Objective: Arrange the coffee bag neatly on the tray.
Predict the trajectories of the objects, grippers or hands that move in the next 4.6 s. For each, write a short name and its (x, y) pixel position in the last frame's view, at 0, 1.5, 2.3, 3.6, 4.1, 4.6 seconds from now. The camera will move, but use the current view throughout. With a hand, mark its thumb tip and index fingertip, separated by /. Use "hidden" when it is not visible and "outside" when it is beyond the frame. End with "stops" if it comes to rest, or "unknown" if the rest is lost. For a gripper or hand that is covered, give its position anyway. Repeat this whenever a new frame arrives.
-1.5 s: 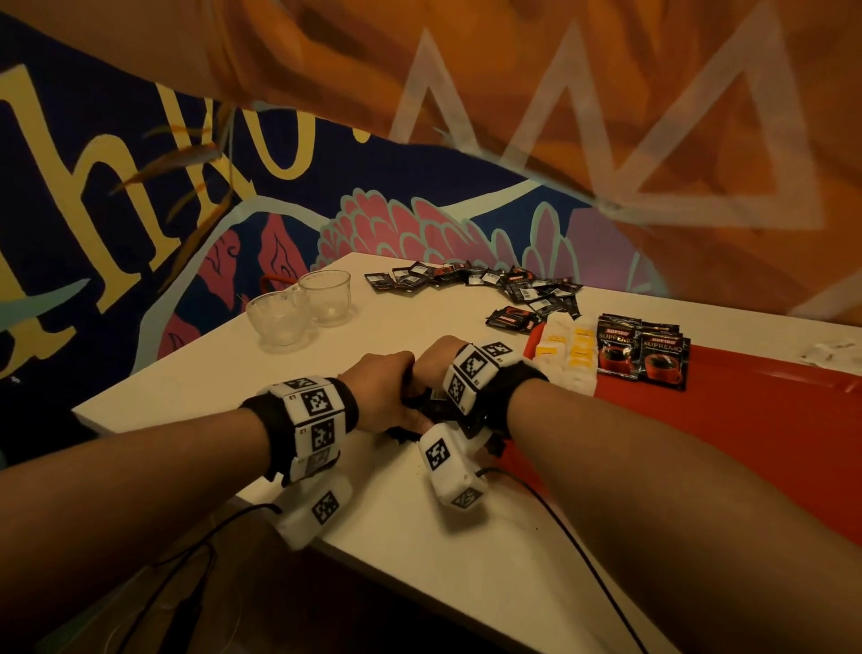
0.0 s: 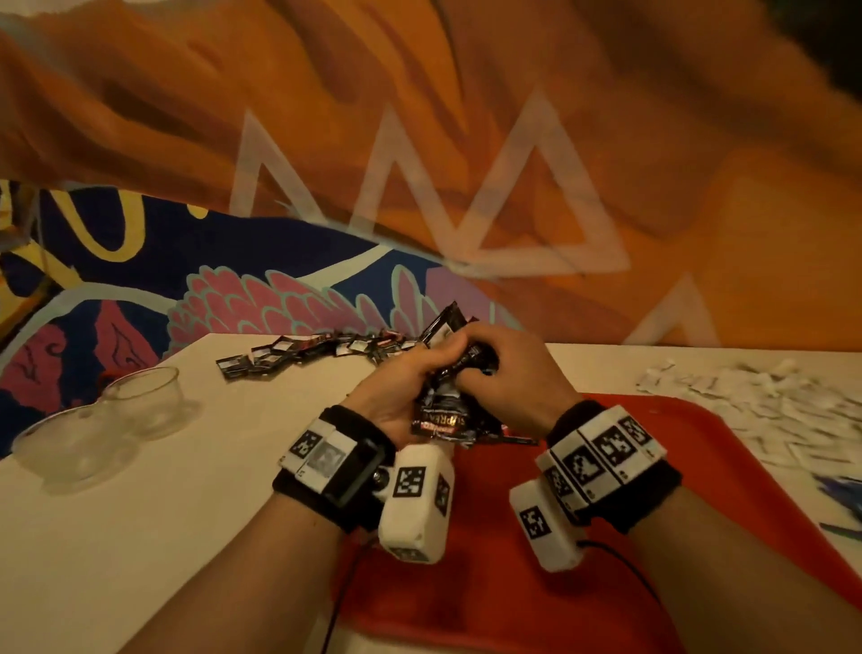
bunch of black coffee sachets: (448, 384) (472, 418) (478, 428) (499, 402) (508, 392) (514, 372)
left hand: (470, 337)/(496, 347) (492, 400)/(505, 374) (499, 401)/(514, 379) (479, 357)/(526, 365) (500, 368)/(532, 361) (476, 339)/(507, 347)
right hand: (454, 369)/(442, 356) (460, 487)/(436, 371) (467, 506)/(436, 373) (469, 460)/(458, 344) (472, 433)/(469, 362) (484, 422)/(484, 318)

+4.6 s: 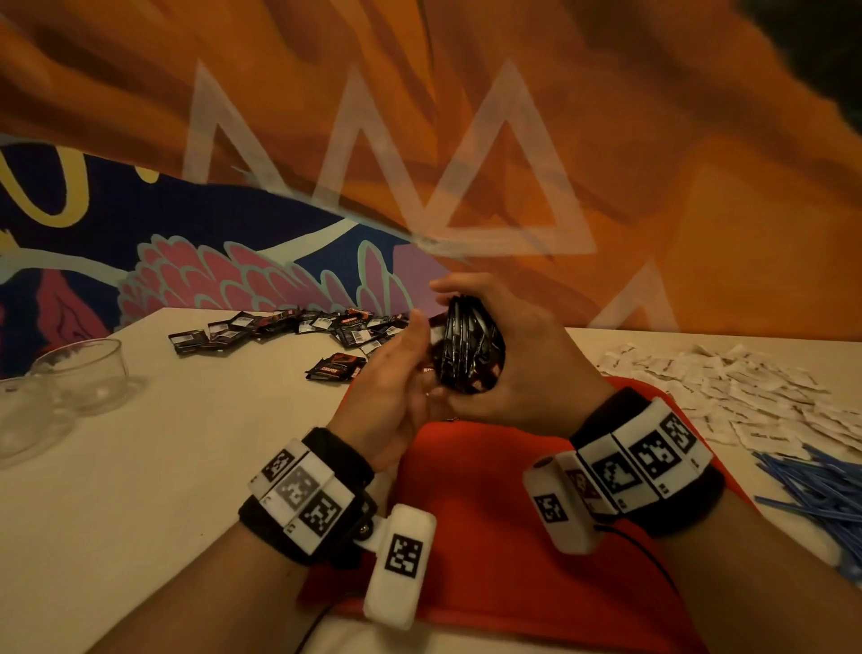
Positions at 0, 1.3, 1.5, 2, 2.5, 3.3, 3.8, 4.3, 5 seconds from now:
bunch of black coffee sachets: (466, 345) (471, 338) (465, 343) (442, 376) (444, 375) (435, 383) (413, 378) (410, 382) (423, 385)
black and red coffee sachet: hidden hidden hidden hidden hidden hidden (471, 318) (445, 347) (478, 366)
left hand: (426, 310)/(463, 321) (438, 346)/(437, 328) (429, 360)/(420, 325) (406, 301)/(478, 324) (453, 340)/(483, 343) (432, 327)/(459, 334) (424, 333)/(429, 311) (434, 336)/(436, 324) (452, 330)/(456, 340)
right hand: (433, 395)/(436, 288) (439, 380)/(447, 284) (432, 391)/(432, 284) (422, 444)/(407, 307) (429, 435)/(455, 310) (422, 423)/(439, 360) (476, 331)/(475, 319) (475, 348)/(458, 305) (473, 300)/(477, 335)

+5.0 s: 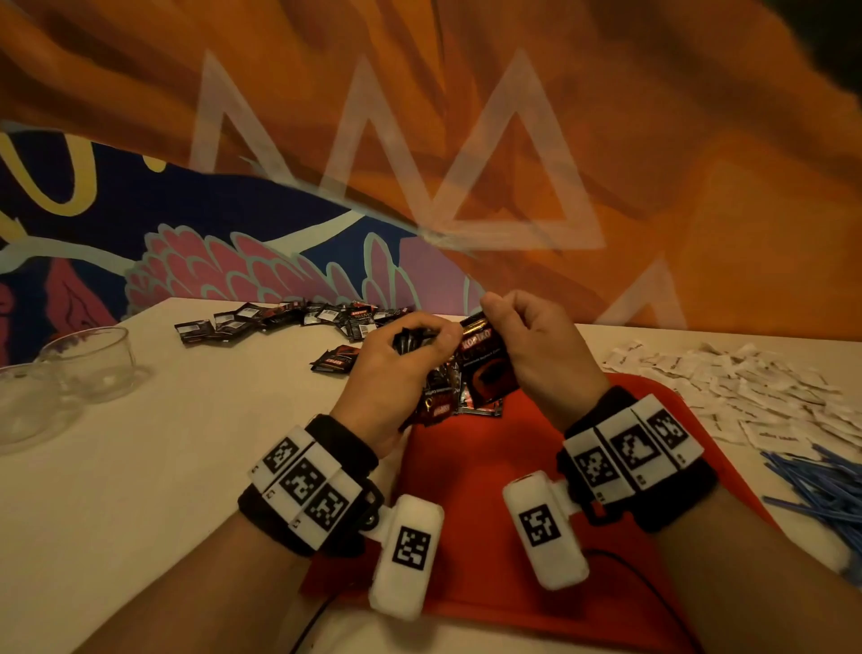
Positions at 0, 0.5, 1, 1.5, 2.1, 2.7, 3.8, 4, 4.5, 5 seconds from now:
bunch of black coffee sachets: (428, 378) (421, 387) (382, 367) (369, 361) (372, 363) (390, 369) (399, 375) stops
black and red coffee sachet: (485, 359) (459, 346) (481, 355) (436, 393) (438, 395) (434, 403) stops
black and red coffee sachet: hidden hidden hidden hidden hidden hidden (437, 348) (453, 348) (454, 339) (444, 353)
left hand: (458, 323)/(463, 332) (434, 318)/(449, 325) (396, 332)/(395, 309) (374, 322)/(377, 307) (374, 323)/(379, 308) (402, 329)/(402, 314) (422, 327)/(420, 314) (435, 322)/(437, 329) (442, 327)/(440, 337) (414, 304)/(423, 321)
right hand: (480, 292)/(484, 328) (466, 358)/(455, 344) (489, 363)/(494, 365) (438, 391)/(459, 382) (448, 398)/(467, 391) (417, 328)/(436, 347) (445, 352)/(450, 339) (452, 360)/(451, 347) (461, 329)/(461, 333) (462, 346)/(463, 341)

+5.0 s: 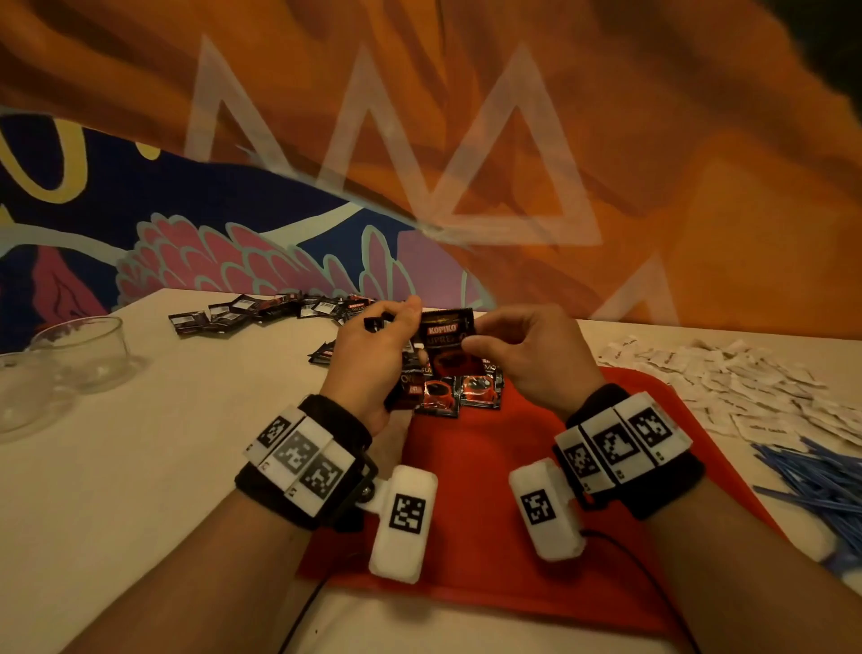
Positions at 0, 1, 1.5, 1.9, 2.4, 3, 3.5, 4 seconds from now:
bunch of black coffee sachets: (403, 367) (390, 370) (403, 369) (407, 377) (406, 383) (405, 388) stops
black and red coffee sachet: (450, 342) (479, 388) stops
black and red coffee sachet: hidden hidden hidden (420, 346) (447, 348) (445, 337) (449, 339) (452, 327)
left hand: (417, 295)/(425, 312) (406, 311)/(404, 309) (399, 338)/(414, 309) (432, 328)/(434, 318) (434, 321)/(436, 323) (434, 304)/(444, 327) stops
right hand: (464, 337)/(465, 332) (495, 382)/(505, 382) (485, 360)/(500, 354) (429, 359)/(436, 353) (475, 330)/(455, 314) (460, 344)/(457, 334) (457, 339)/(459, 340) (467, 330)/(472, 327)

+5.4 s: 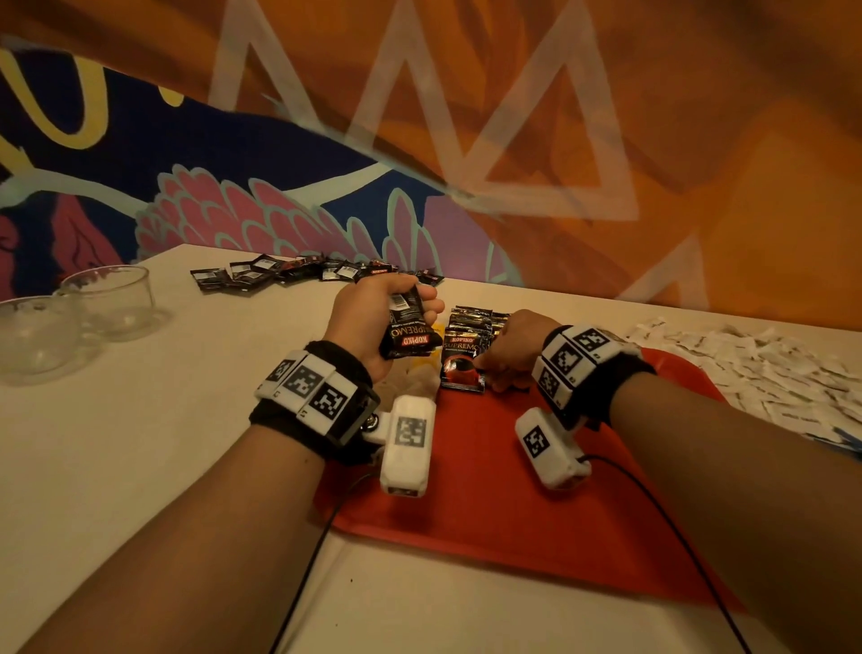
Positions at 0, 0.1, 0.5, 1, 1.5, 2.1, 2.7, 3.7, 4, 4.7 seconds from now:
bunch of black coffee sachets: (408, 328) (410, 327) (422, 329) (427, 340) (439, 348) (435, 348) (429, 340) (418, 338) (418, 338) (433, 346)
black and red coffee sachet: hidden hidden hidden (499, 283) (500, 301) (497, 298) (506, 307) (510, 374) stops
left hand: (412, 285)/(425, 290) (416, 285)/(427, 289) (438, 284)/(430, 286) (428, 241)/(457, 286) (470, 286)/(472, 284) (474, 277)/(482, 300) (453, 258)/(461, 283) (441, 281)/(445, 283) (435, 302)/(449, 285) (471, 265)/(465, 290)
right hand: (468, 363)/(483, 370) (466, 364)/(485, 369) (473, 304)/(487, 328) (504, 293)/(510, 282) (500, 312)/(507, 303) (496, 316)/(497, 299) (512, 307)/(519, 310) (527, 363)/(539, 363) (530, 359)/(537, 355) (482, 322)/(486, 309)

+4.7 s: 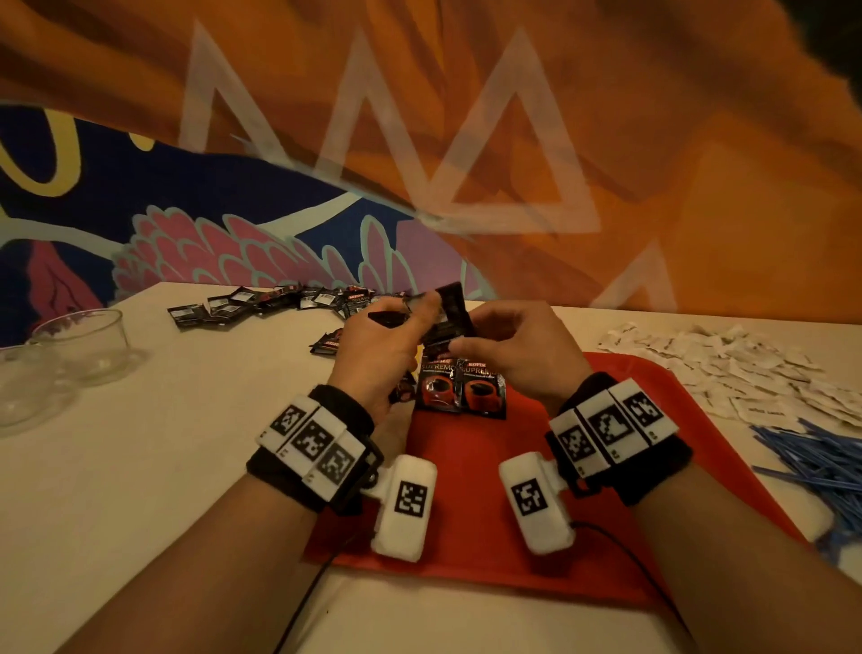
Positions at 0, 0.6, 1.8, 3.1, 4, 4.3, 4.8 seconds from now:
bunch of black coffee sachets: (401, 369) (409, 371) (389, 352) (390, 348) (394, 369) (394, 362) (400, 330)
black and red coffee sachet: (454, 313) (454, 328) (447, 352) (437, 393) stops
left hand: (431, 289)/(430, 313) (435, 311)/(434, 303) (393, 283)/(392, 289) (385, 330)/(394, 296) (420, 295)/(429, 329) (419, 306)/(421, 307) (441, 314)/(444, 309)
right hand: (447, 343)/(450, 330) (460, 323)/(465, 304) (461, 362)/(474, 365) (449, 385)/(466, 389) (466, 327)/(450, 315) (465, 315)/(465, 307) (460, 320)/(460, 302)

